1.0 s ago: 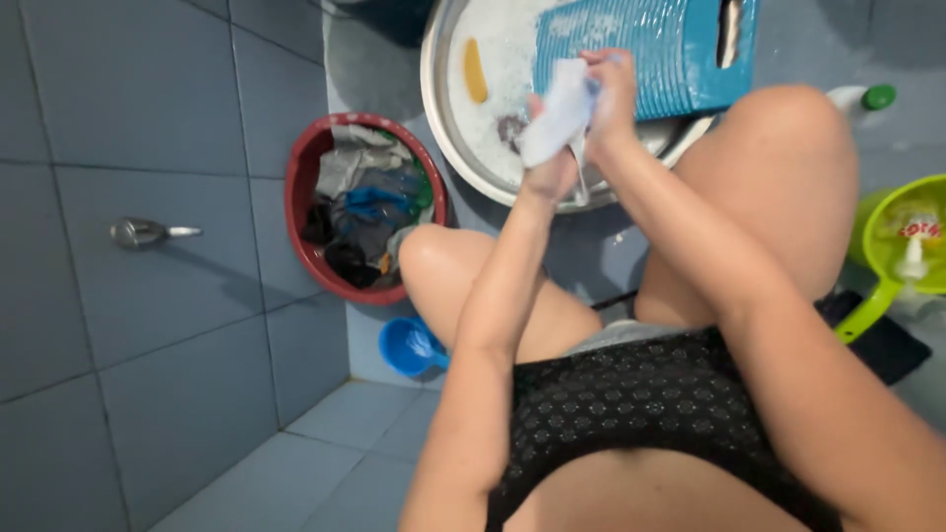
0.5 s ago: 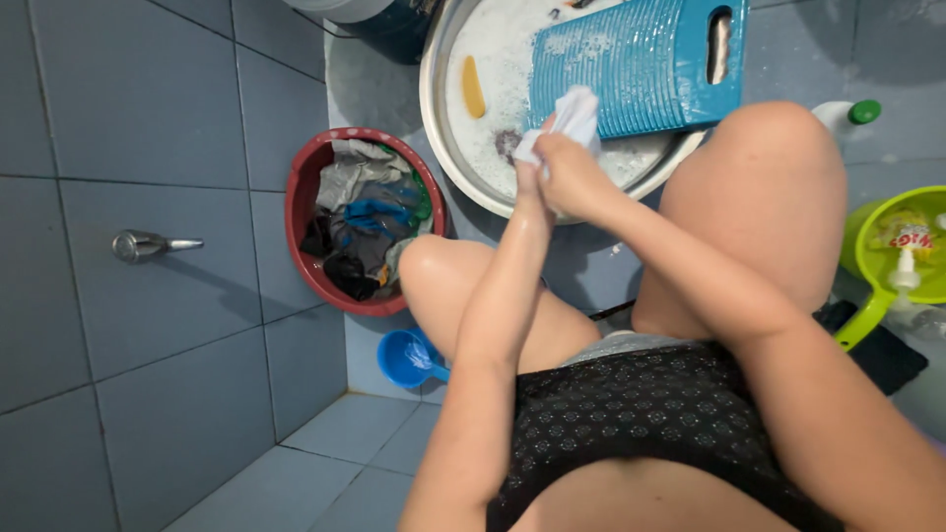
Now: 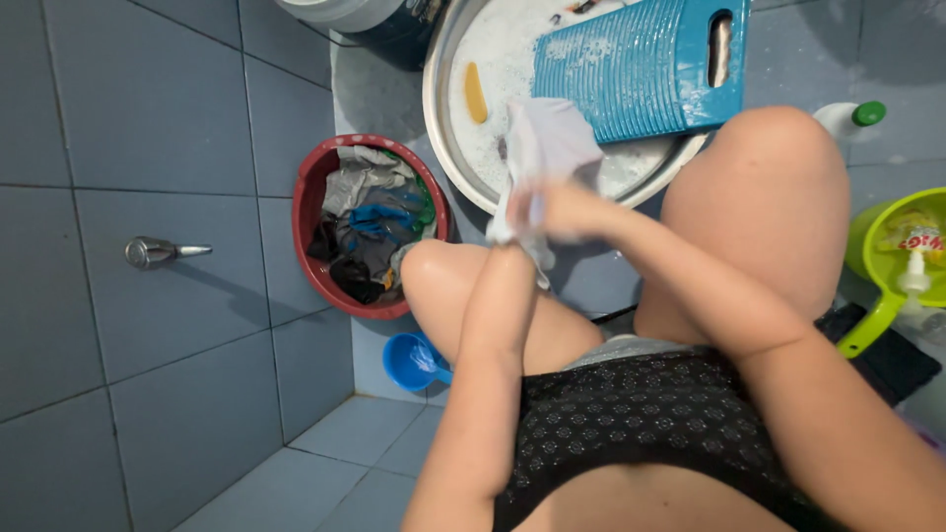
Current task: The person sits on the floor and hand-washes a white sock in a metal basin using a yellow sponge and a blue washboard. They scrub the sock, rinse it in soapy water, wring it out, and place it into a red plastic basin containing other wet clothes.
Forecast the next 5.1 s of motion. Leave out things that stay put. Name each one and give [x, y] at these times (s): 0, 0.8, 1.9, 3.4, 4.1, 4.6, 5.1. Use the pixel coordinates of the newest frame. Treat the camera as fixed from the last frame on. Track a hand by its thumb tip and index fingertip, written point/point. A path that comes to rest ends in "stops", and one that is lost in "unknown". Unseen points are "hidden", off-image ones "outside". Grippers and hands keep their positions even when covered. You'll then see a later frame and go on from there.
white sock: [544, 155] [546, 166] [524, 162] [524, 146] [517, 184] [534, 166] [561, 198]
small blue soap bar: [535, 211] hidden [540, 133] [524, 162] [543, 129] hidden hidden
right hand: [525, 207]/[521, 200] [550, 111]/[548, 100] [548, 128]/[553, 107] [504, 179]/[503, 153] [545, 138]/[546, 114] [570, 122]/[557, 124] [546, 151]/[529, 152]

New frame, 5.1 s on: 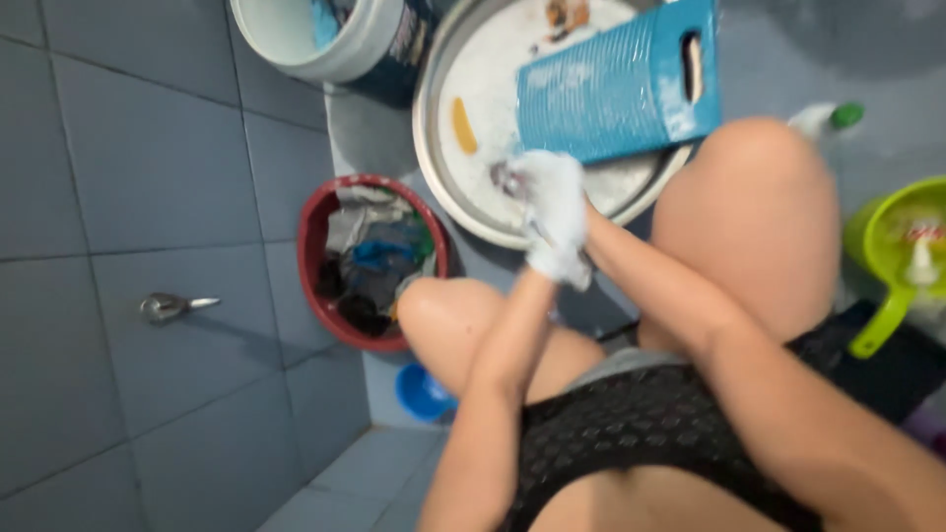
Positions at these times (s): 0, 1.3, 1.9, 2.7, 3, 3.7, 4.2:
white sock: [551, 207] [497, 176] [511, 165] [506, 155] [512, 153] [494, 166] [510, 177]
small blue soap bar: hidden [501, 119] [525, 87] [515, 124] [512, 136] [482, 259] [518, 140]
right hand: [532, 163]/[516, 165] [497, 116]/[495, 93] [516, 101]/[518, 80] [523, 111]/[516, 103] [508, 126]/[503, 106] [473, 245]/[467, 237] [508, 145]/[513, 114]

